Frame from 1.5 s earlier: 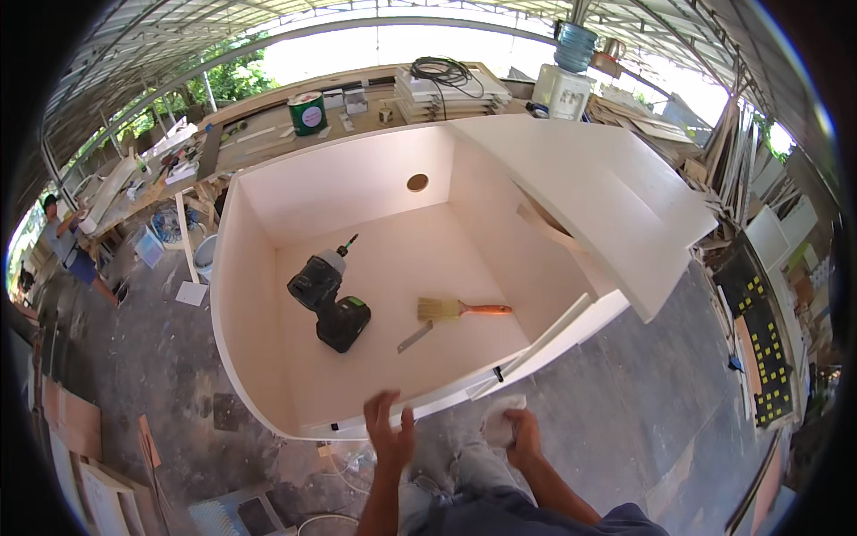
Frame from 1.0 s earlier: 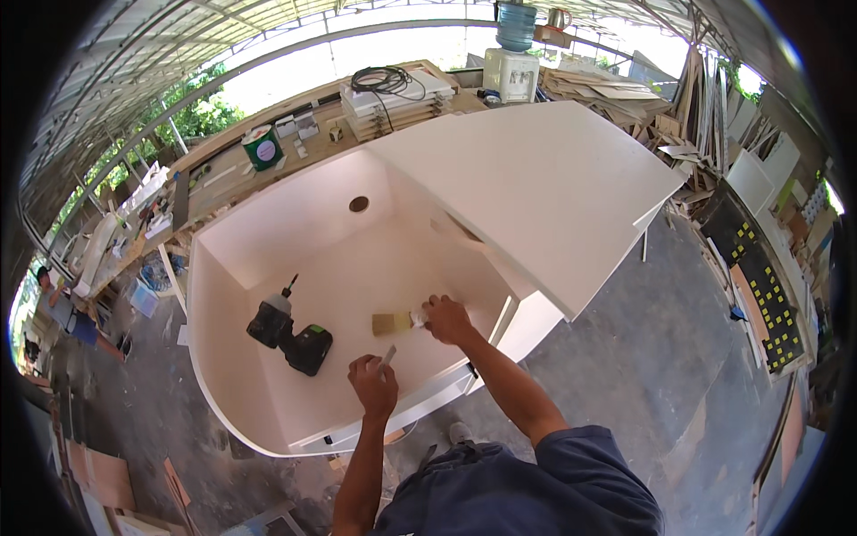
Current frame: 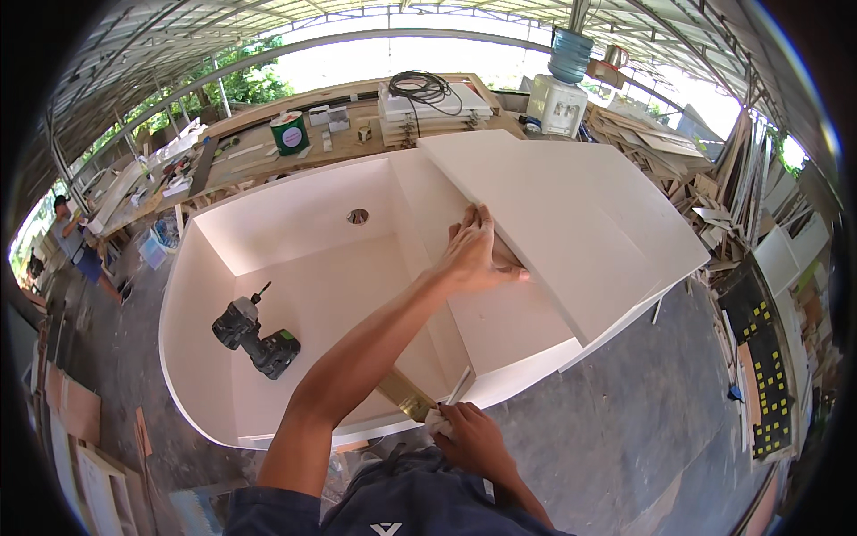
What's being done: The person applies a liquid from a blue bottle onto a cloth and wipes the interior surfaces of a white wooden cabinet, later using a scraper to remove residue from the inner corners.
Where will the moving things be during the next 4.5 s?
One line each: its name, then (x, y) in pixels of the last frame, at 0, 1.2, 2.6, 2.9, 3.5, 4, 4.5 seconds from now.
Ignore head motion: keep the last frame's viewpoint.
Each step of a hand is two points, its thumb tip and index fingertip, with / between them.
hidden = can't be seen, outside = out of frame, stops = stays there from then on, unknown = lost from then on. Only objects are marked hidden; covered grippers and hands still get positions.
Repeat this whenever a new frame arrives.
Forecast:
white cloth: (438, 423) (682, 306) (515, 452) (472, 461) hidden hidden hidden
paintbrush with orange handle: (422, 407) (591, 244) stops
black cordless drill: (253, 339) (264, 315) (445, 163) (443, 146) stops
left hand: (521, 280)/(475, 205) (261, 308)/(247, 282) (494, 117)/(471, 71) (353, 266)/(327, 222) outside outside outside
right hand: (437, 434)/(442, 410) (707, 322)/(702, 300) (523, 446)/(520, 439) (457, 447)/(459, 447) (381, 428)/(381, 418) (364, 411)/(363, 400) (378, 474)/(375, 466)

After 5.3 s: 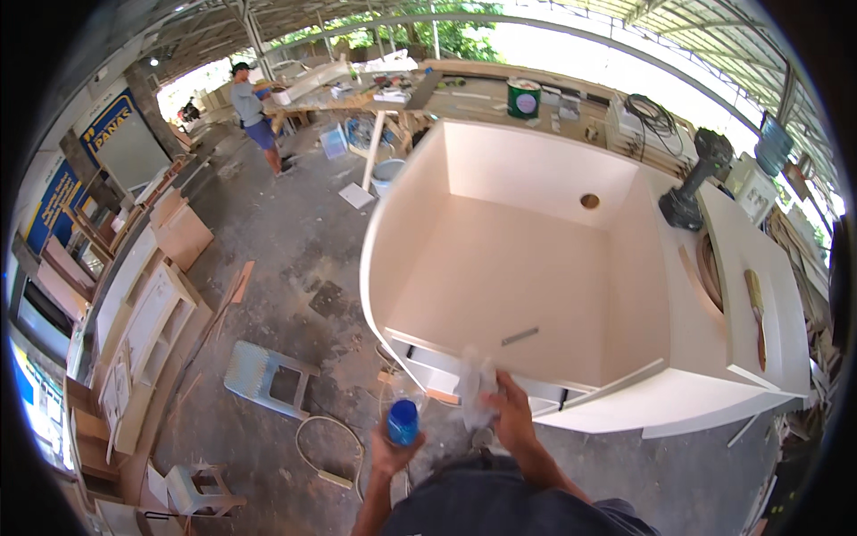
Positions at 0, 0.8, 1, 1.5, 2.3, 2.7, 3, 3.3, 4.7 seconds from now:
white cloth: (474, 389) (522, 328) (506, 323) (506, 310) (507, 305) (507, 304) (553, 298) hidden (598, 238)
blue plastic bottle: (402, 423) (441, 325) (445, 317) (438, 300) (440, 293) (444, 304) (508, 288) (634, 239) (737, 293)
left hand: (422, 436)/(405, 418) (432, 350)/(429, 316) (430, 337)/(431, 308) (421, 313)/(426, 294) (421, 300)/(428, 288) (428, 311)/(434, 298) (503, 313)/(501, 286) (645, 285)/(643, 255) (498, 392)/(502, 356)
right hand: (474, 398)/(476, 376) (532, 327)/(528, 312) (515, 320)/(514, 305) (523, 303)/(513, 288) (531, 303)/(519, 285) (529, 303)/(521, 286) (572, 296)/(565, 278) (593, 307)/(590, 295) (574, 248)/(594, 244)

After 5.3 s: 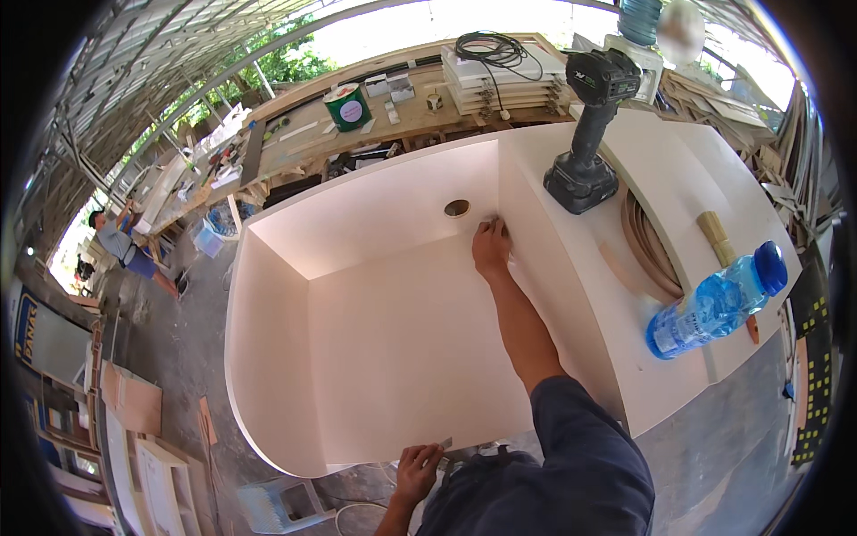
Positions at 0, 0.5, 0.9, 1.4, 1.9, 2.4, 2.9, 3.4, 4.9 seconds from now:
white cloth: (494, 222) (490, 223) (510, 267) (550, 431) (527, 390) (504, 350) (506, 347) (520, 323) (341, 358)
thin metal scraper blade: (443, 445) (351, 457) (212, 433) (208, 312) (248, 288) (238, 291) (240, 295) (237, 294) (218, 323)
left hand: (435, 461)/(443, 448) (349, 465)/(346, 459) (216, 457)/(210, 450) (204, 328)/(202, 321) (238, 300)/(238, 295) (231, 305)/(230, 297) (231, 308)/(232, 303) (229, 311)/(229, 304) (219, 326)/(217, 322)
right hand: (483, 239)/(489, 224) (476, 233)/(480, 228) (498, 285)/(501, 275) (550, 447)/(552, 430) (378, 448)/(380, 420) (470, 387)/(493, 361) (477, 373)/(497, 349) (484, 349)/(497, 327) (362, 366)/(357, 348)

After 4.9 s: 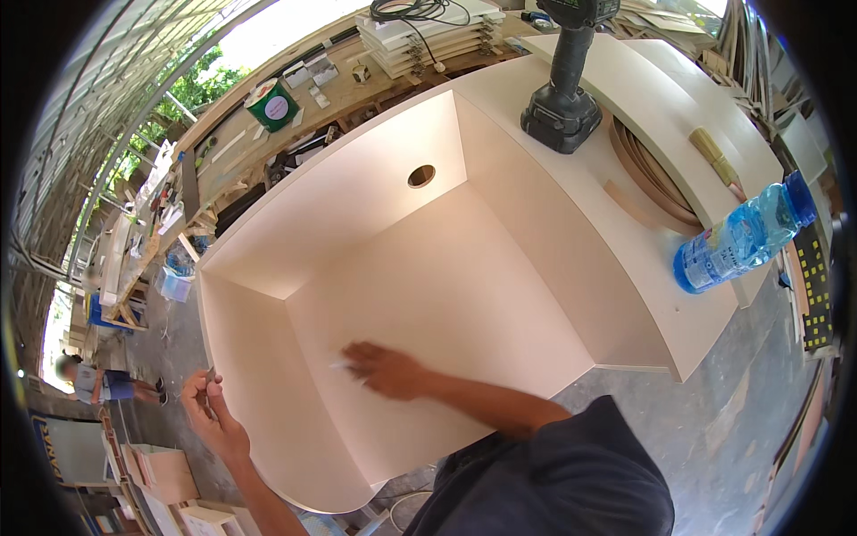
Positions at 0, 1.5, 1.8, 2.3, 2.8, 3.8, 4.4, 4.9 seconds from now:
white cloth: (348, 364) (483, 199) (476, 181) (368, 259) (315, 285) (392, 297) (377, 461) (367, 438)
thin metal scraper blade: (209, 377) (214, 365) (216, 376) (208, 370) (210, 381) (204, 362) (208, 367) (203, 355)
right hand: (373, 367)/(361, 348) (462, 206)/(469, 190) (468, 199)/(472, 184) (351, 266)/(356, 250) (320, 301)/(310, 299) (393, 298)/(379, 289) (385, 445)/(367, 443) (382, 437)/(364, 438)

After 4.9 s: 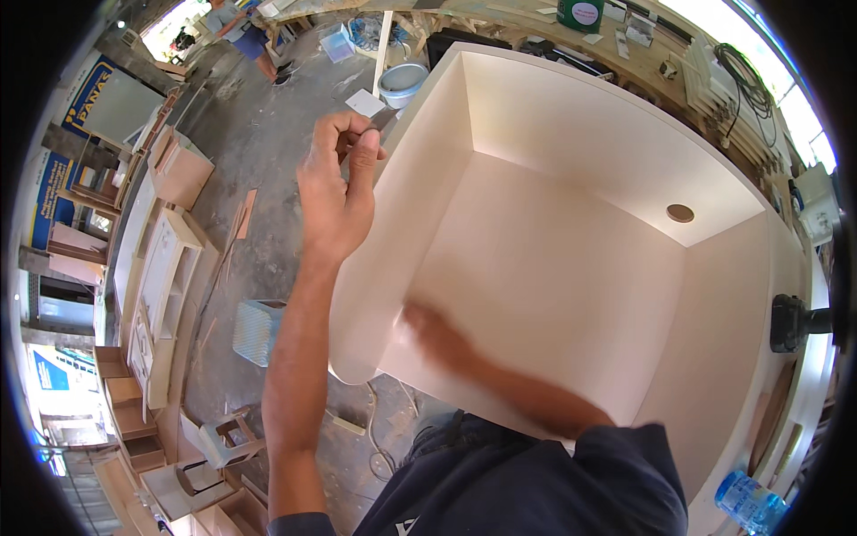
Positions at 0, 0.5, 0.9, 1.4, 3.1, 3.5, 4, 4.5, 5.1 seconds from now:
white cloth: (403, 322) (594, 223) (405, 323) (390, 355) (573, 199) (409, 406) (471, 172) (586, 235) (447, 209)
thin metal scraper blade: (380, 121) (392, 121) (394, 113) (391, 117) (389, 119) (387, 128) (378, 140) (377, 146) (366, 148)
left hand: (371, 135)/(367, 129) (377, 130)/(371, 125) (378, 127)/(372, 121) (386, 129)/(377, 124) (383, 127)/(377, 123) (377, 138)/(369, 134) (378, 133)/(374, 130) (364, 141)/(359, 137) (357, 148)/(352, 144)
right hand: (415, 333)/(401, 319) (588, 233)/(583, 213) (421, 330)/(413, 312) (410, 357)/(391, 347) (554, 208)/(570, 189) (417, 399)/(400, 400) (479, 190)/(470, 176) (579, 239)/(582, 227) (461, 205)/(456, 196)

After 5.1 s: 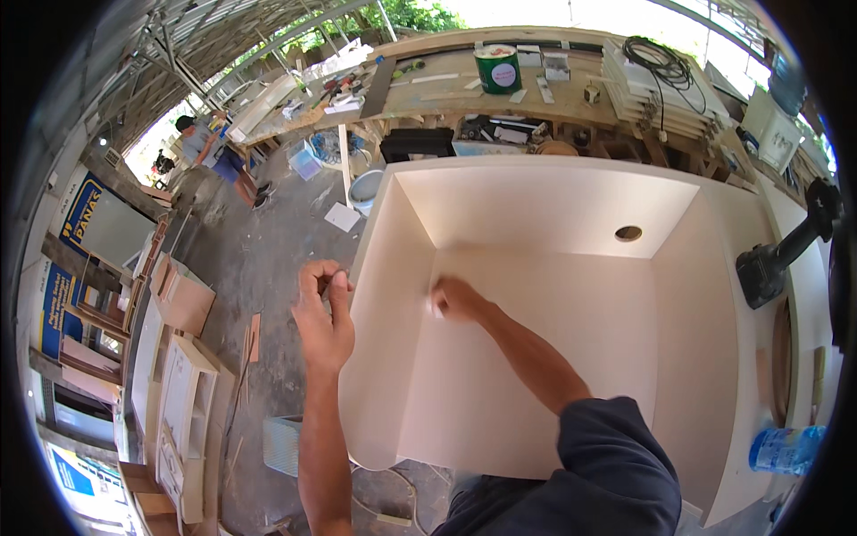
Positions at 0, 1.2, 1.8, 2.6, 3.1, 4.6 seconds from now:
white cloth: (437, 301) (485, 254) (469, 246) (497, 237) (489, 225) (489, 236)
thin metal scraper blade: (347, 273) (356, 273) (391, 267) (387, 271) (396, 268) (378, 270)
left hand: (340, 275)/(336, 272) (339, 272)/(338, 269) (369, 276)/(366, 275) (376, 280)/(373, 274) (383, 275)/(382, 269) (372, 276)/(369, 274)
right hand: (448, 295)/(441, 287) (478, 272)/(479, 256) (462, 265)/(468, 246) (488, 226)/(513, 230) (469, 207)/(494, 216) (457, 228)/(493, 232)

